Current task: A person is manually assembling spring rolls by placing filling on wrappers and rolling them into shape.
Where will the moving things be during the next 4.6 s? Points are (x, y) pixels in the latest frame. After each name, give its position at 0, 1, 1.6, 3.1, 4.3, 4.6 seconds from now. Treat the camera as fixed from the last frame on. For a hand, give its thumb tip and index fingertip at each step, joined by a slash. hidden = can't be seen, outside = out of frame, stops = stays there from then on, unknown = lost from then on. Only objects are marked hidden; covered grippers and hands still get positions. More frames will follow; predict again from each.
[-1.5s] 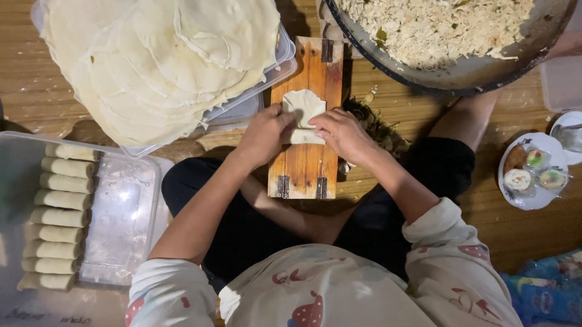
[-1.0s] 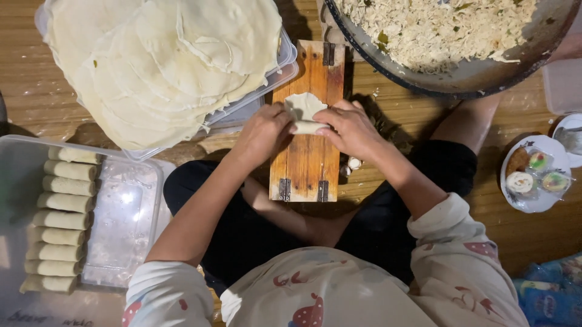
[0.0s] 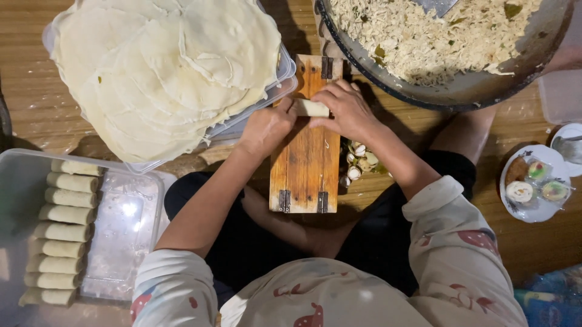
spring roll: (310, 108) (308, 163) (308, 170) (126, 175) (121, 178) (121, 178)
spring roll wrapper: hidden hidden hidden hidden (198, 66) (222, 50)
left hand: (286, 115)/(294, 109) (308, 185)/(298, 147) (284, 153)/(278, 129) (105, 178)/(106, 196) (246, 146)/(246, 142) (243, 145)/(243, 143)
right hand: (309, 124)/(314, 103) (304, 188)/(316, 151) (316, 182)/(312, 167) (294, 229)/(286, 214) (208, 56)/(212, 44) (234, 18)/(238, 10)

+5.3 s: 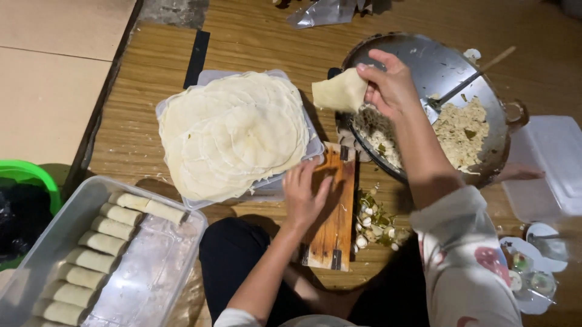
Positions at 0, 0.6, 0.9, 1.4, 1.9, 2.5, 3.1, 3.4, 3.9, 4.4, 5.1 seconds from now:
spring roll wrapper: (340, 93) (365, 211) (355, 259) (355, 217) (333, 199) (332, 206) (340, 211) stops
pinch of shredded filling: hidden hidden hidden hidden hidden hidden hidden hidden hidden (426, 145) (359, 208)
left hand: (330, 177)/(319, 158) (341, 218)/(344, 210) (345, 243)/(336, 251) (333, 207)/(345, 198) (308, 227)/(320, 214) (320, 235)/(321, 222) (299, 217)/(281, 208) (324, 217)/(297, 210) (322, 211)/(305, 206) (331, 218)/(302, 200) (316, 223)/(313, 211)
right hand: (358, 69)/(369, 55) (386, 216)/(389, 188) (382, 253)/(385, 244) (382, 215)/(380, 211) (359, 217)/(354, 210) (346, 232)/(346, 226) (349, 243)/(364, 222) (356, 249)/(372, 223) (410, 160)/(402, 150) (430, 148)/(432, 151) (362, 216)/(357, 201)

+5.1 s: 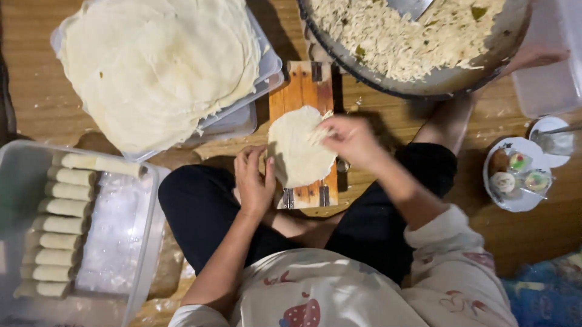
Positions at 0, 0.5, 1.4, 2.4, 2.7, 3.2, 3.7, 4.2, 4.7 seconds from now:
pinch of shredded filling: (317, 135) (300, 151) (304, 158) (300, 161) stops
left hand: (271, 160)/(266, 147) (300, 164)/(297, 156) (295, 161)/(298, 143) (298, 179)/(295, 175) (297, 177)/(294, 176) (295, 181)/(294, 157) (294, 178)/(295, 157) stops
right hand: (322, 145)/(315, 127) (305, 164)/(303, 165) (318, 144)/(313, 138) (303, 178)/(304, 174) (310, 171)/(310, 171) (303, 177)/(299, 158) (318, 155)/(309, 138) (325, 168)/(311, 153) (315, 171)/(310, 157)

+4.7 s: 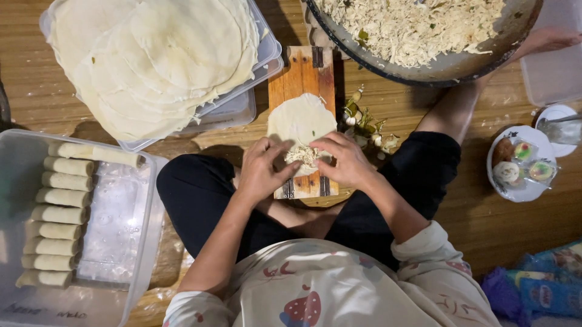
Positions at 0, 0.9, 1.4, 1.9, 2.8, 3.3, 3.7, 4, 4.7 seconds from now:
spring roll wrapper: (302, 132) (303, 134) (306, 134) (303, 130) (299, 129) (303, 129) (297, 128) (285, 128) (289, 130)
left hand: (298, 166)/(293, 148) (305, 182)/(305, 181) (304, 176)/(296, 171) (292, 162)/(288, 160) (317, 176)/(316, 152) (321, 173)/(321, 153) (316, 174)/(318, 151) (297, 171)/(304, 145) (315, 170)/(305, 145)
right hand: (316, 161)/(311, 147) (311, 163)/(307, 152) (314, 174)/(316, 167) (315, 156)/(314, 155) (314, 151)/(311, 135) (321, 177)/(328, 159) (319, 191)/(331, 170) (303, 195)/(321, 173) (320, 193)/(324, 171)

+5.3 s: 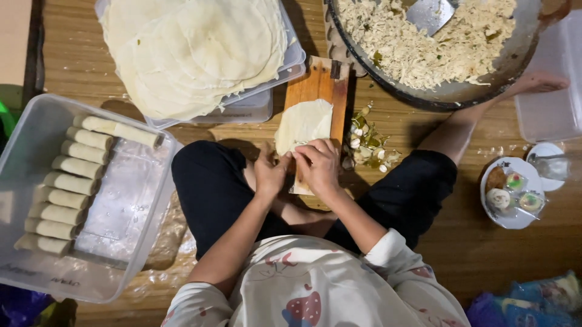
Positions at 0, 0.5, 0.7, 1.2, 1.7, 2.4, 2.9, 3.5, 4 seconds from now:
spring roll wrapper: (304, 127) (305, 123) (308, 122) (309, 121) (301, 121) (314, 121) (314, 117) (315, 114) (315, 111)
left hand: (293, 152)/(269, 140) (292, 146)/(288, 148) (301, 149)/(301, 146) (300, 150)/(302, 144) (303, 152)/(304, 142) (310, 155)/(303, 138) (304, 146)/(307, 139) (308, 126)/(309, 124) (307, 131)/(306, 117)
right hand: (295, 153)/(297, 151) (296, 153)/(296, 152) (302, 137)/(302, 131) (299, 127)/(303, 116) (296, 113)/(300, 112) (320, 157)/(325, 142) (320, 148)/(320, 141) (322, 132)/(321, 127) (326, 136)/(320, 124)

